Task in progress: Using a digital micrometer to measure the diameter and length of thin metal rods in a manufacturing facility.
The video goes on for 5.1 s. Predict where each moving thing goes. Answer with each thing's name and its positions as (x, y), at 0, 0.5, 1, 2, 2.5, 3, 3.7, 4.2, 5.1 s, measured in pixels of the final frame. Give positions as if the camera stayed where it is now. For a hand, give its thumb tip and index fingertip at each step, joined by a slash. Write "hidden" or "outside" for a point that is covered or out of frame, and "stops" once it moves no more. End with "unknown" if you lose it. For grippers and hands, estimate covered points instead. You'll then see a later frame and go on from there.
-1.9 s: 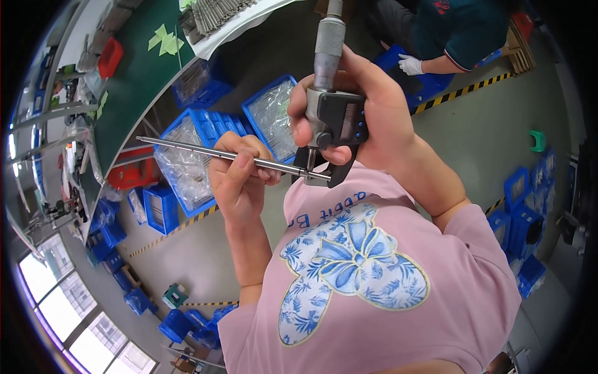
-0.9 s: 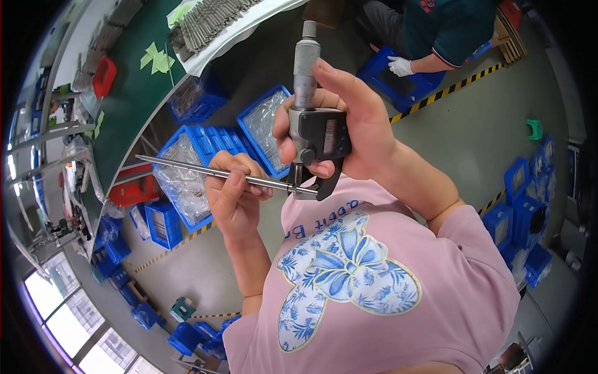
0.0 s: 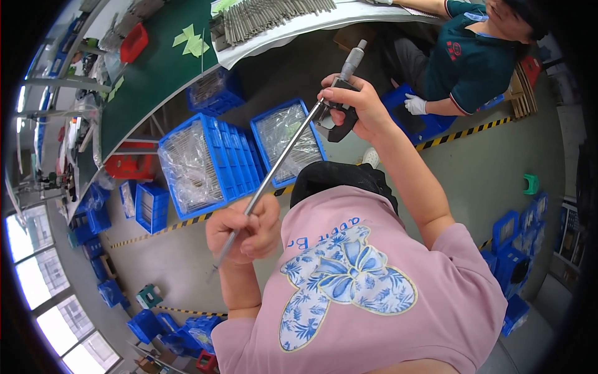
digital micrometer: (342, 96) (351, 136) (364, 134) (352, 152) (353, 153) (352, 152) (357, 149) stops
thin metal rod: (268, 180) (248, 175) (252, 175) (254, 180) (253, 179) (254, 178) (256, 177) stops
left hand: (241, 213)/(263, 226) (257, 165)/(275, 149) (271, 171)/(294, 173) (273, 179)/(289, 182) (271, 179)/(286, 180) (269, 180)/(286, 180) (266, 179)/(285, 181) (272, 178)/(290, 180) (270, 176)/(288, 178)
right hand: (328, 91)/(326, 85) (329, 136)/(329, 120) (387, 76)/(336, 124) (377, 88)/(321, 141) (373, 94)/(325, 141) (373, 91)/(322, 140) (375, 95)/(328, 136) (380, 92)/(329, 137) (380, 94)/(329, 135)

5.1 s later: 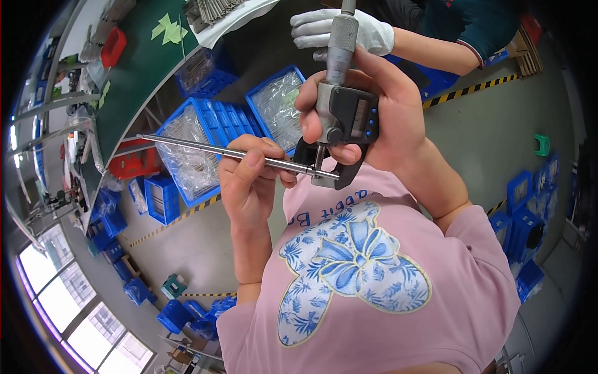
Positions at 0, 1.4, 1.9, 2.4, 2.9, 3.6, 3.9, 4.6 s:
digital micrometer: (343, 110) (338, 136) (346, 141) (341, 139) (344, 132) stops
thin metal rod: (238, 155) (240, 176) (244, 178) (240, 176) (242, 167) stops
left hand: (250, 154)/(273, 153) (248, 177)/(270, 174) (250, 181)/(274, 175) (246, 179)/(271, 174) (252, 171)/(277, 167) stops
right hand: (363, 44)/(306, 99) (355, 62)/(303, 131) (369, 65)/(308, 131) (368, 63)/(303, 134) (374, 56)/(305, 120) unknown

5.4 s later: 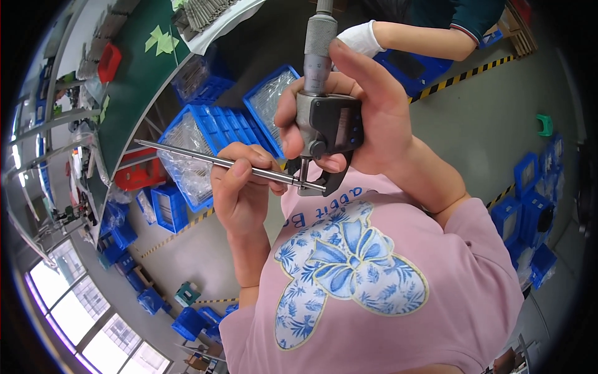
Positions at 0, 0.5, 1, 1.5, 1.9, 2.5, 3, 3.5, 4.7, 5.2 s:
digital micrometer: (324, 121) (331, 120) (325, 125) (330, 120) (324, 120) (330, 107) (322, 105) (341, 105) (473, 75) (491, 54)
thin metal rod: (230, 165) (233, 166) (228, 169) (234, 162) (232, 163) (244, 149) (236, 150) (258, 119) (329, 62) (344, 7)
left hand: (236, 167)/(260, 162) (238, 170)/(262, 165) (237, 172)/(260, 167) (239, 165)/(263, 161) (238, 164)/(261, 160) (249, 150)/(272, 149) (236, 150)/(256, 146) (240, 127)/(256, 124) (364, 54)/(370, 62) (352, 5)/(366, 12)
right hand: (344, 41)/(284, 118) (350, 43)/(288, 114) (343, 47)/(281, 121) (350, 45)/(291, 112) (342, 43)/(281, 114) (351, 30)/(293, 101) (345, 26)/(284, 101) (319, 133)/(317, 106) (467, 73)/(459, 62) (485, 60)/(478, 51)

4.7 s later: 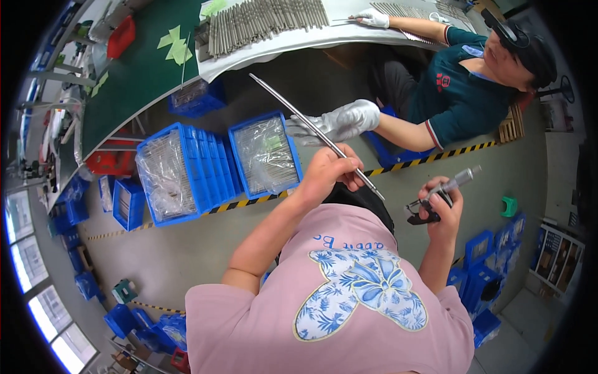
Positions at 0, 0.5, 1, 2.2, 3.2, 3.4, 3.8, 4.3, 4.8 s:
digital micrometer: (438, 197) (465, 171) (441, 179) (430, 232) (423, 237) (422, 237) (419, 232) stops
thin metal rod: (320, 134) (352, 79) (387, 49) stops
left hand: (354, 161)/(357, 167) (362, 97)/(371, 106) (311, 116)/(321, 134) (322, 192)/(325, 196) (316, 199)/(321, 203) (316, 200)/(321, 203) (316, 199)/(313, 202) (258, 123)/(256, 130) (181, 86)/(174, 90)
right hand: (434, 196)/(432, 182) (458, 178)/(455, 166) (436, 183)/(441, 186) (424, 230)/(429, 241) (416, 233)/(421, 244) (415, 232)/(420, 243) (411, 229)/(417, 239) (417, 220)/(420, 226) (413, 214)/(414, 224)

